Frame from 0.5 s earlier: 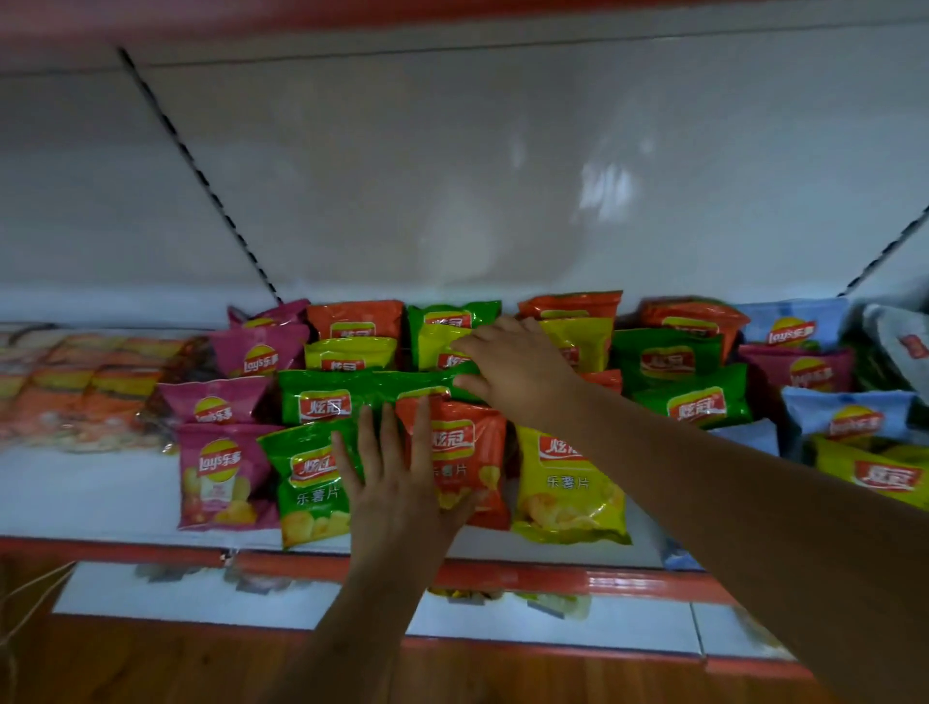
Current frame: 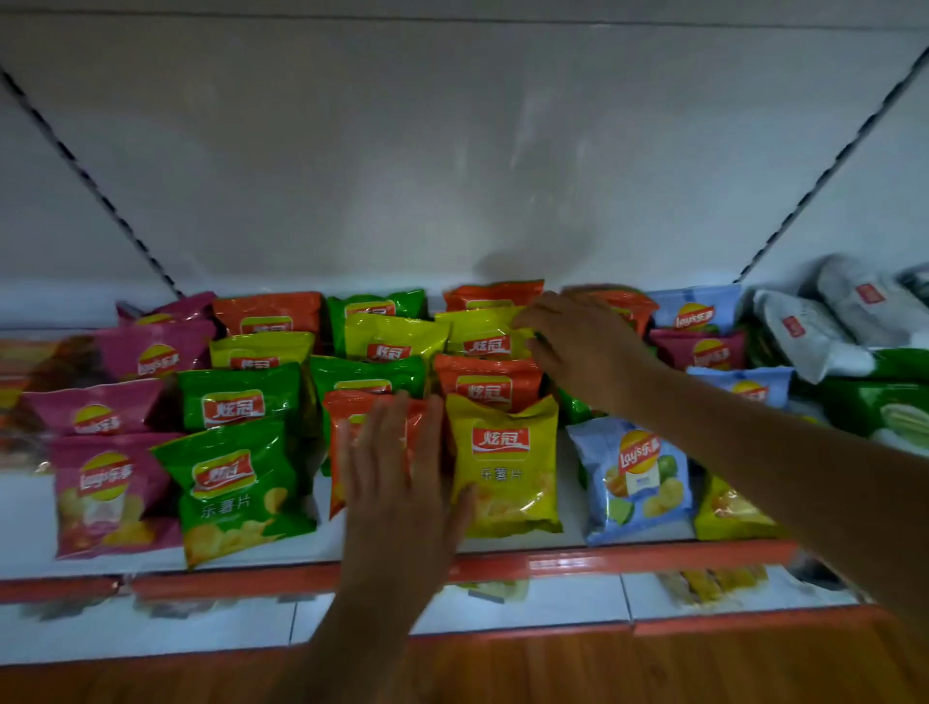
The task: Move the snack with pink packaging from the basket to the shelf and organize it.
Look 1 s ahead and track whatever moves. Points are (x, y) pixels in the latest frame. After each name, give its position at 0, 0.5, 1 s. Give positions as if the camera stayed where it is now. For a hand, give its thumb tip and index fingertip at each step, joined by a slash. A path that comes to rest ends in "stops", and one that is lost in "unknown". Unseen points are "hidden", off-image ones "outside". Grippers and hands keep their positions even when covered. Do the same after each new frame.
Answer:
green chip bag: (584, 398) (593, 372) (600, 369)
left hand: (476, 478)/(431, 403) (633, 530)/(623, 483) (736, 600)/(743, 552)
right hand: (525, 344)/(516, 327) (609, 376)/(609, 350) (779, 517)/(744, 391)

